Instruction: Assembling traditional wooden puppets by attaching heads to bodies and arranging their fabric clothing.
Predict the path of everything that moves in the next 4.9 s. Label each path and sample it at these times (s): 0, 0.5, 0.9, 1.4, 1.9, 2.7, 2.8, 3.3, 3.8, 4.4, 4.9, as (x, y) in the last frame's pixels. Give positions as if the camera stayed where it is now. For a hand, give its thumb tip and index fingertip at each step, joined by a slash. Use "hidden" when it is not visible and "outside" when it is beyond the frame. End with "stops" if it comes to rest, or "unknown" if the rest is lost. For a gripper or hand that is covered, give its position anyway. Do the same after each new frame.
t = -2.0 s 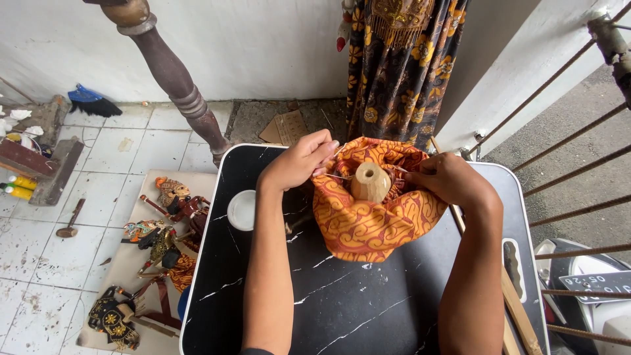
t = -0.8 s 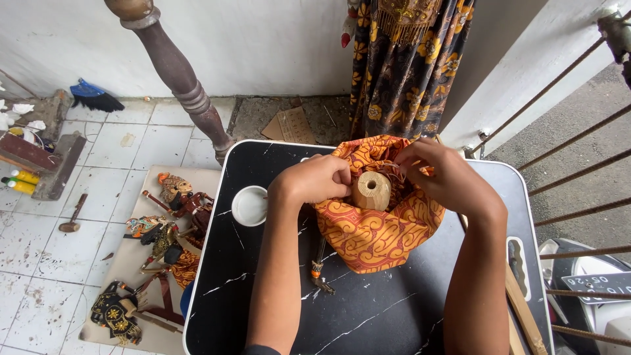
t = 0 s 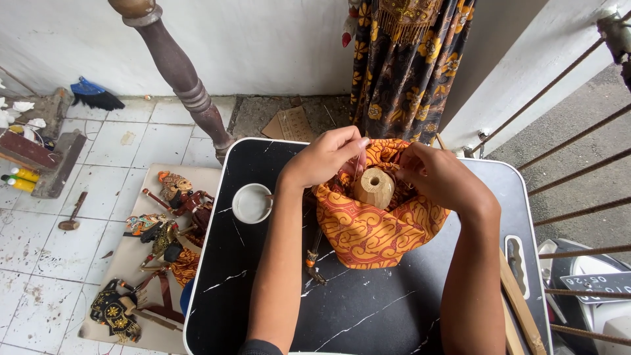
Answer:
left hand: (366, 142)/(364, 159) (371, 150)/(365, 164) (372, 168)/(365, 181) (367, 140)/(363, 155) (358, 158)/(348, 169) (363, 135)/(361, 154) (366, 131)/(363, 147) (378, 131)/(372, 145) (375, 125)/(370, 136) (365, 114)/(354, 118) (381, 141)/(392, 127)
right hand: (401, 176)/(403, 168) (402, 168)/(400, 165) (385, 155)/(386, 151) (397, 144)/(406, 168) (409, 135)/(419, 152) (411, 133)/(409, 153) (413, 134)/(410, 152) (372, 146)/(365, 152) (372, 155)/(367, 165) (373, 150)/(372, 167) (410, 144)/(409, 163)

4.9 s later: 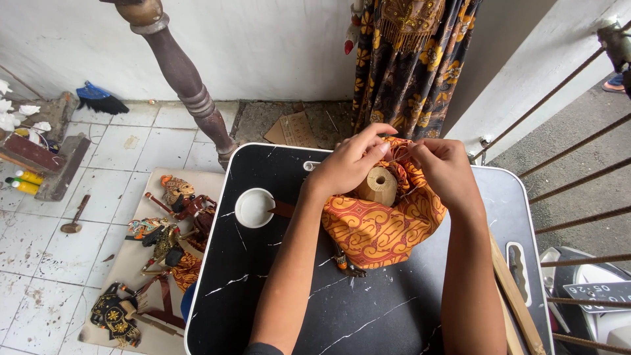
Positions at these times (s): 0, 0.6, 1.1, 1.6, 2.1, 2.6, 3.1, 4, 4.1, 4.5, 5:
left hand: (384, 145)/(395, 132) (392, 163)/(403, 128) (395, 154)/(404, 128) (357, 132)/(366, 118) (367, 143)/(371, 129) (346, 118)/(357, 132) (357, 158)/(344, 166) (366, 167)/(351, 178) (363, 170)/(347, 181) (351, 174)/(338, 183) (355, 183)/(357, 189)
right hand: (413, 149)/(412, 168) (418, 147)/(416, 166) (413, 159)/(411, 178) (413, 158)/(409, 175) (398, 147)/(393, 168) (396, 148)/(397, 167) (402, 174)/(410, 183) (398, 134)/(405, 148) (396, 135)/(404, 149) (405, 143)/(414, 156) (401, 150)/(413, 161)

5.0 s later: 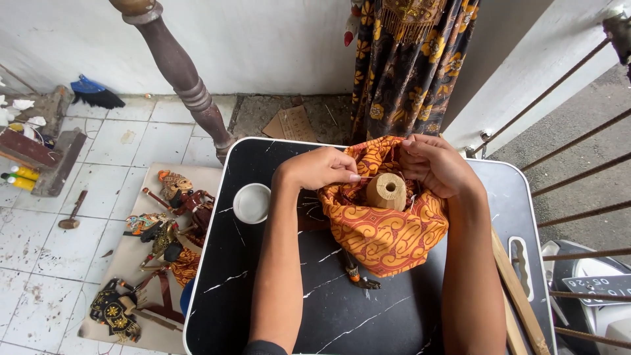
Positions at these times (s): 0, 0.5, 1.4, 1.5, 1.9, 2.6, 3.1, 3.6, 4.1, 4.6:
left hand: (355, 178)/(357, 184) (378, 155)/(375, 165) (392, 143)/(401, 133) (389, 143)/(397, 132) (396, 148)/(396, 139) (394, 147)/(390, 134) (396, 153)/(388, 143) (393, 154)/(387, 144) (393, 158)/(390, 142) (392, 155)/(395, 145)
right hand: (403, 143)/(415, 155) (417, 138)/(407, 144) (402, 148)/(398, 133) (402, 147)/(399, 134) (399, 146)/(404, 133) (402, 146)/(405, 142) (394, 148)/(395, 146) (397, 149)/(395, 145) (402, 142)/(400, 144) (407, 144)/(404, 140)

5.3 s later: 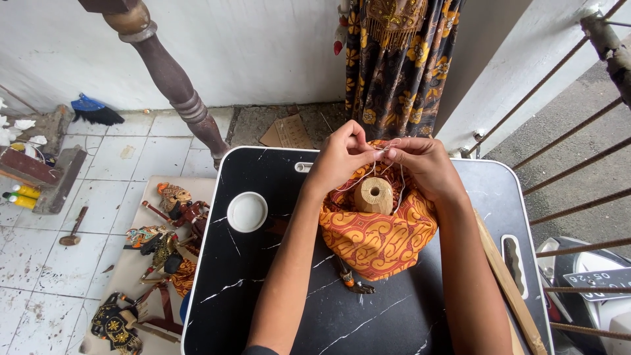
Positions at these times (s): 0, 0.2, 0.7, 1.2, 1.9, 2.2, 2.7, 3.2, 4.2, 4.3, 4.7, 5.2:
left hand: (381, 157)/(369, 145) (381, 159)/(369, 148) (377, 161)/(364, 146) (374, 157)/(362, 145) (380, 163)/(382, 152) (380, 164)/(376, 158) (363, 154)/(359, 155) (347, 154)/(347, 165) (354, 171)/(351, 180) (350, 170)/(346, 179) (347, 173)/(342, 181) (347, 176)/(343, 184)
right hand: (386, 152)/(385, 145) (381, 150)/(380, 146) (388, 153)/(384, 151) (390, 158)/(383, 158) (392, 156)/(380, 157) (391, 158)/(380, 157) (383, 161)/(375, 159) (398, 156)/(390, 166) (394, 171)/(401, 192) stops

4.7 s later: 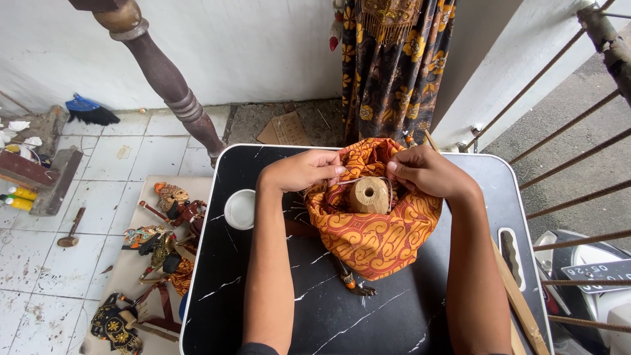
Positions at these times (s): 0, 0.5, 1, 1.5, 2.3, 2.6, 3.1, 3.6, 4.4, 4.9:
wooden puppet body with orange batik skirt: (373, 210) (374, 209) (373, 209) (370, 210) (365, 163) (362, 134) (353, 111) (354, 102) (376, 132) (373, 134)
left hand: (341, 169)/(336, 177) (341, 172)/(338, 180) (349, 168)/(340, 155) (366, 185)/(350, 175) (340, 122)/(313, 112) (322, 110)/(336, 112) (316, 113)/(328, 105) (341, 137)/(303, 76) (343, 131)/(318, 91) (326, 111)/(313, 89)
right hand: (385, 165)/(399, 185) (389, 166)/(399, 185) (395, 159)/(391, 155) (355, 223)/(360, 175) (359, 191)/(356, 141) (375, 174)/(348, 145) (363, 155)/(338, 146) (355, 170)/(364, 148) (384, 148)/(386, 137) (384, 147)/(397, 129)

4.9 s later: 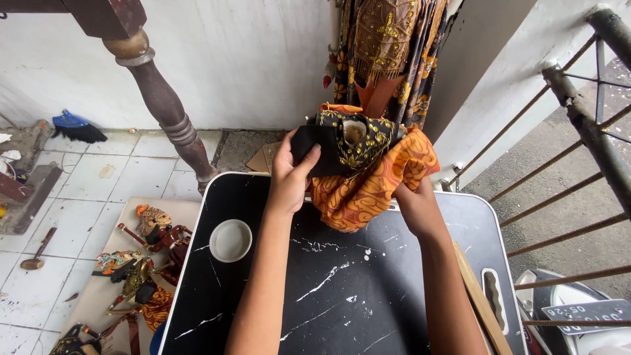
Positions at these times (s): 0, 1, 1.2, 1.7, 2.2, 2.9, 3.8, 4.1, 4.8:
wooden puppet body with orange batik skirt: (365, 170) (364, 197) (364, 195) (359, 190) (362, 193) stops
pale tapered wooden rod: (485, 337) (485, 337) (485, 337) (485, 337) (485, 337) (485, 337) (485, 337) (485, 337) (495, 254)
left hand: (323, 146)/(311, 126) (369, 257)/(359, 167) (327, 218)/(353, 163) (353, 239)/(347, 173) (338, 205)/(352, 174) (358, 211)/(362, 167) (394, 203)/(400, 182) stops
right hand: (375, 182)/(387, 166) (358, 187)/(398, 164) (361, 183)/(395, 164) (354, 213)/(374, 164) (395, 210)/(393, 192) (410, 211)/(417, 198) (408, 213)/(417, 206) (418, 215)/(414, 213) (431, 213)/(423, 211)

